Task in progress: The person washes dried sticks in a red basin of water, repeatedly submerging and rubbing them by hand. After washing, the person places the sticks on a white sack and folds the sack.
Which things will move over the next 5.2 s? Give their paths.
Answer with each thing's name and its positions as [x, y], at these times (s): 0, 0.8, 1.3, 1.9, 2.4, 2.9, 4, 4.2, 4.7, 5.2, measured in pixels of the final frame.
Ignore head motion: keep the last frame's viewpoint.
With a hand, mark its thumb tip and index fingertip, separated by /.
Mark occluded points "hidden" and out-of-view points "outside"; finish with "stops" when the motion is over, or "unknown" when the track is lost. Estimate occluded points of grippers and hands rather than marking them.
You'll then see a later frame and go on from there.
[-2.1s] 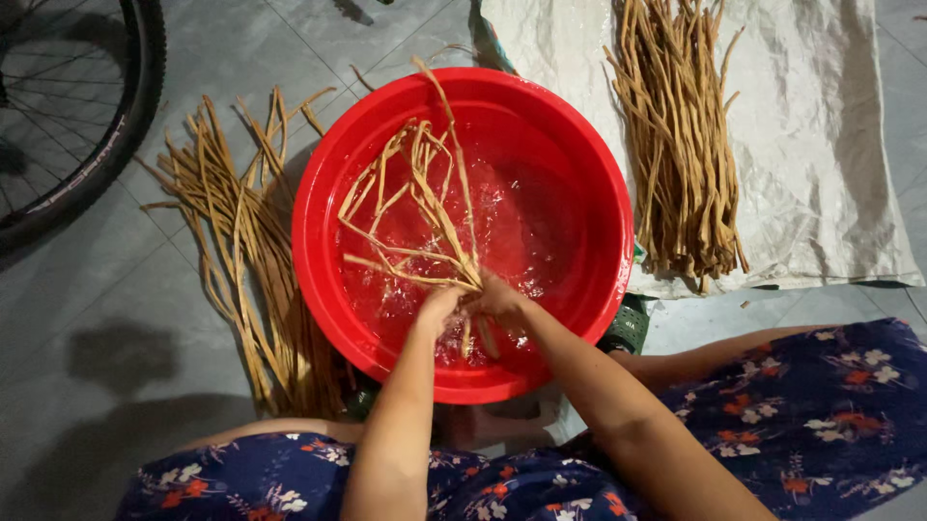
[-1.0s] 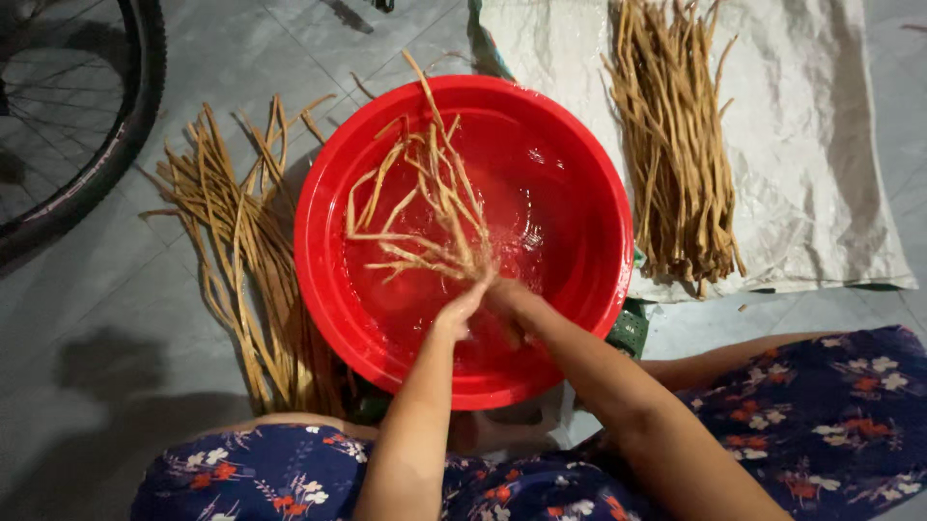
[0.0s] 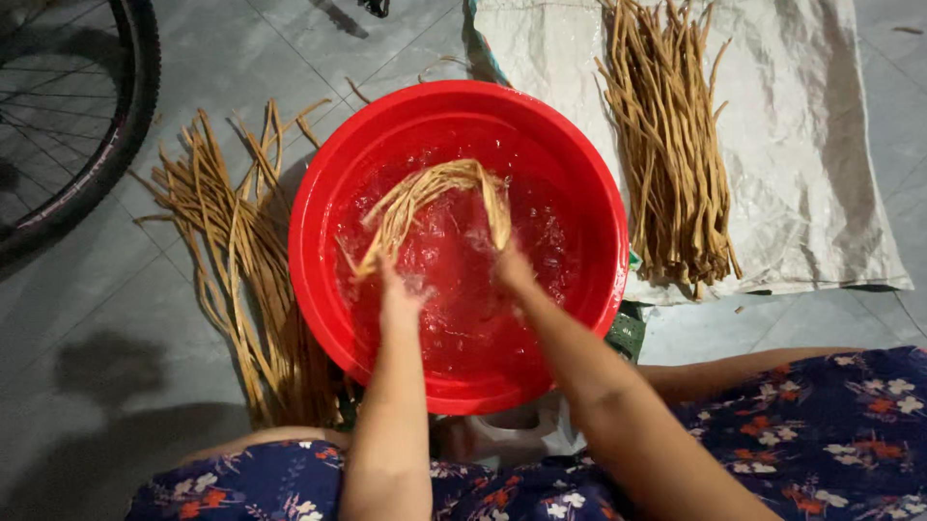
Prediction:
bundle of dried tan sticks: [461, 174] [474, 219] [609, 29] [772, 38] [654, 117] hidden hidden hidden hidden hidden
bundle of dried tan sticks: hidden hidden hidden hidden hidden hidden [244, 242] [194, 240] [57, 140] [443, 175]
left hand: [375, 250]/[403, 263] [434, 169]/[434, 183] [355, 157]/[377, 174] [396, 161]/[404, 158] [388, 185]/[393, 184] [173, 181]/[158, 175] [274, 318]/[264, 315] [232, 306]/[232, 310] [105, 154]/[126, 137] [462, 254]/[446, 251]
right hand: [509, 250]/[503, 258] [530, 246]/[530, 224] [825, 69]/[820, 62] [747, 78]/[761, 76] [649, 215]/[675, 192] [547, 102]/[549, 75] [439, 234]/[435, 233] [440, 236]/[436, 234] [455, 232]/[448, 227] [544, 215]/[540, 211]

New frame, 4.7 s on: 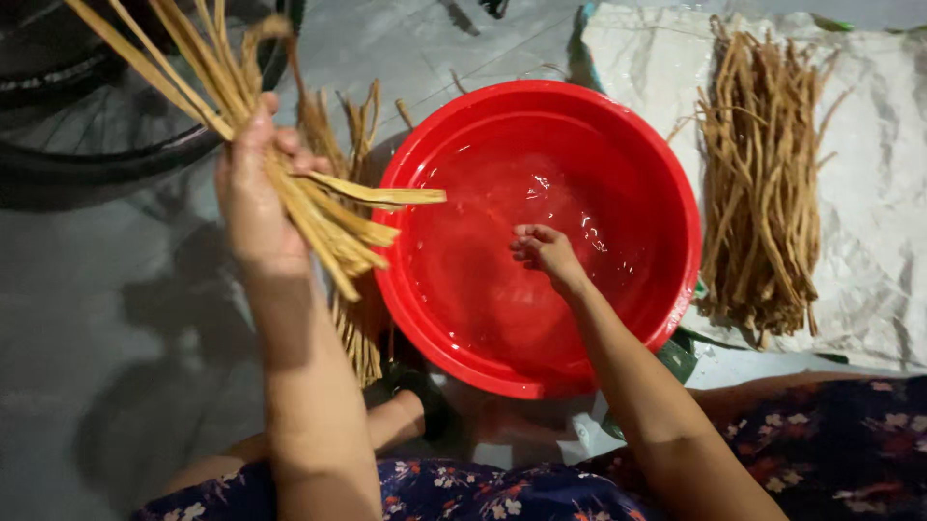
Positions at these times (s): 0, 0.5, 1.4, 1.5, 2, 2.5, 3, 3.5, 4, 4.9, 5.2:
bundle of dried tan sticks: [225, 101] [521, 180] [516, 180] [516, 179] [514, 194] [536, 193] [532, 184] [541, 180] [531, 168] [567, 183] [524, 194]
left hand: [259, 118]/[275, 106] [529, 260]/[510, 255] [535, 230]/[530, 234] [527, 209]/[531, 216] [528, 259]/[505, 270] [542, 287]/[538, 283] [510, 253]/[509, 246] [541, 245]/[538, 235] [472, 245]/[475, 248] [544, 285]/[526, 256] [348, 189]/[351, 183]
right hand: [525, 238]/[518, 232] [614, 234]/[609, 230] [534, 256]/[522, 250] [544, 240]/[531, 231] [528, 289]/[532, 299] [566, 236]/[563, 233] [567, 247]/[559, 245] [568, 231]/[558, 228] [572, 243]/[567, 235] [555, 242]/[551, 244] [537, 293]/[533, 284]

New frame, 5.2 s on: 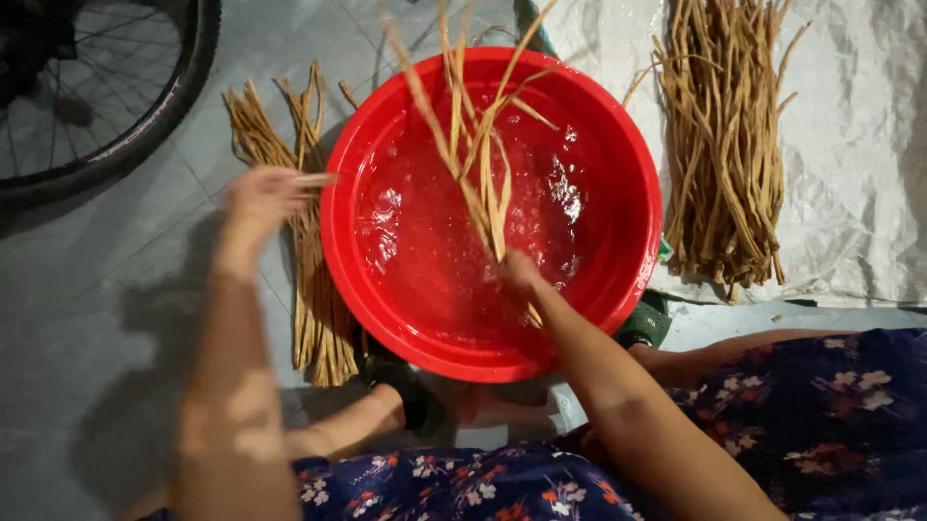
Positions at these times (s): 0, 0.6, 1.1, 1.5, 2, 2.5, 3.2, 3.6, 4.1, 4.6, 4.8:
bundle of dried tan sticks: [478, 174] [465, 148] [484, 152] [447, 176] [540, 230] [478, 257] [495, 258] [514, 272] [476, 198] [471, 196] [464, 161]
short broken stick piece: [311, 179] [256, 278] [204, 371] stops
left hand: [287, 189]/[291, 183] [154, 322]/[125, 322] [416, 217]/[384, 211] [445, 248]/[435, 235] [550, 330]/[532, 321] [444, 265]/[463, 262] [469, 306]/[468, 306] [497, 309]/[489, 309] [457, 227]/[450, 226] [465, 235]/[472, 235] [460, 218]/[461, 180]
right hand: [502, 273]/[498, 264] [472, 237]/[473, 224] [479, 258]/[476, 260] [477, 227]/[479, 247] [532, 210]/[527, 216] [555, 230]/[559, 237] [506, 232]/[530, 211] [532, 191]/[529, 214] [574, 202]/[596, 196] [495, 231]/[475, 251] [459, 208]/[463, 187]

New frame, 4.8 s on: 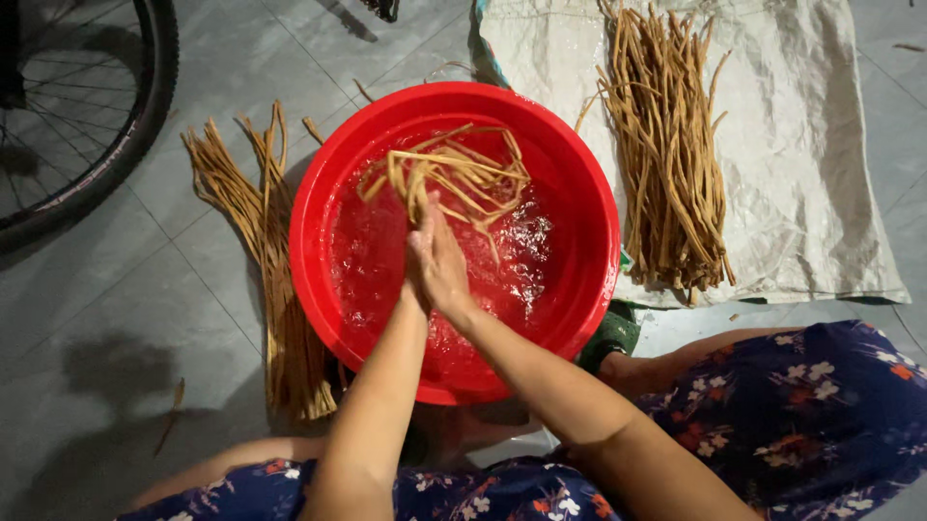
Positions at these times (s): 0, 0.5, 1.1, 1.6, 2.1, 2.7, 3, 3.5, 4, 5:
bundle of dried tan sticks: [435, 181] [427, 186] [438, 183] [415, 179] [498, 214] [444, 201] [504, 238] [457, 266] [390, 178] [458, 255]
left hand: [435, 236]/[432, 200] [401, 217]/[416, 201] [461, 218]/[452, 205] [450, 211]/[449, 206] [518, 274]/[507, 291] [444, 265]/[443, 282] [522, 326]/[507, 338] [454, 300]/[465, 310] [392, 268]/[391, 260] [487, 327]/[480, 315]
right hand: [431, 228]/[435, 206] [425, 233]/[424, 207] [448, 215]/[452, 201] [483, 216]/[454, 214] [482, 190]/[468, 195] [461, 228]/[449, 227] [494, 234]/[487, 236] [549, 240]/[532, 256] [411, 281]/[425, 250] [496, 264]/[484, 261]

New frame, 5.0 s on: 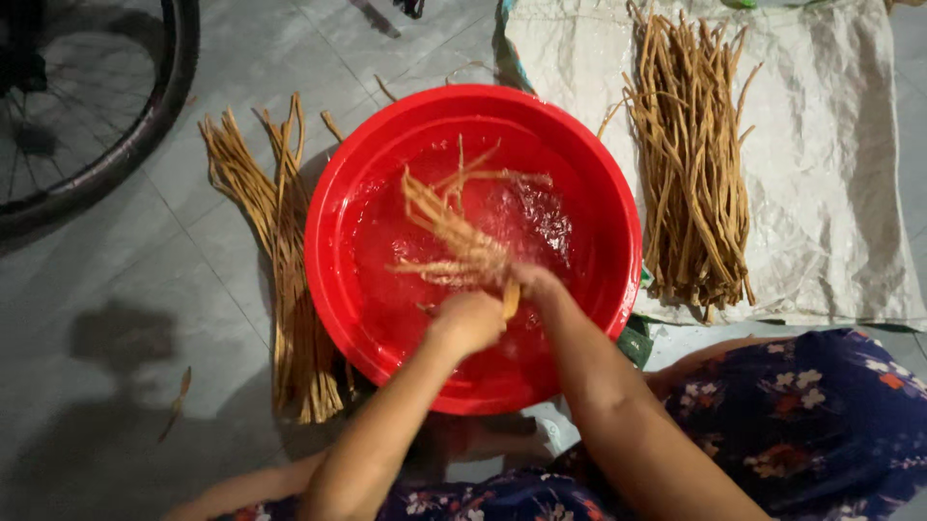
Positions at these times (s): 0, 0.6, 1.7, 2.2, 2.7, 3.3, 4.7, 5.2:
bundle of dried tan sticks: [471, 249] [364, 165] [415, 193] [417, 200] [433, 208] [492, 169] outside [679, 146]
left hand: [500, 324]/[493, 311] [354, 237]/[361, 238] [374, 261]/[376, 245] [430, 301]/[429, 301] [535, 289]/[526, 261] [379, 121]/[388, 124] [449, 92]/[477, 75] [485, 157]/[501, 143]
right hand: [508, 258]/[496, 255] [559, 222]/[539, 229] [558, 213]/[545, 215] [445, 291]/[445, 286] [491, 249]/[481, 259] [561, 207]/[568, 194] outside [706, 210]/[722, 192]

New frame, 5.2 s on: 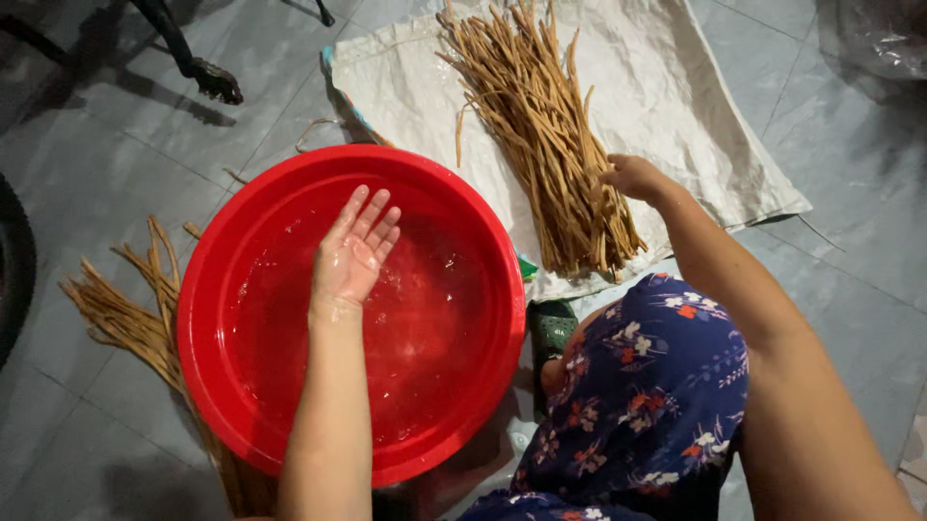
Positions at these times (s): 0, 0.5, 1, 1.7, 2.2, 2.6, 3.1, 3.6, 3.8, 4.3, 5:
bundle of dried tan sticks: hidden hidden hidden hidden [222, 372] [116, 408] [118, 268] [344, 239] [333, 209] [289, 219] [304, 242]
left hand: [347, 204]/[364, 182] [399, 222]/[401, 200] [308, 302]/[280, 269] [255, 433]/[204, 438] [248, 419]/[240, 419] [153, 404]/[158, 405] [270, 290]/[261, 286] [413, 312]/[408, 317] [401, 262]/[408, 264] [328, 258]/[352, 224] [317, 271]/[344, 235]
right hand: [599, 177]/[611, 154] [512, 169]/[494, 141] [387, 267]/[349, 223] [387, 291]/[360, 252] [396, 297]/[374, 272] [396, 302]/[374, 279] [370, 277]/[363, 267] [440, 288]/[444, 279] [414, 273]/[408, 268] [369, 278]/[369, 249] [351, 292]/[355, 248]

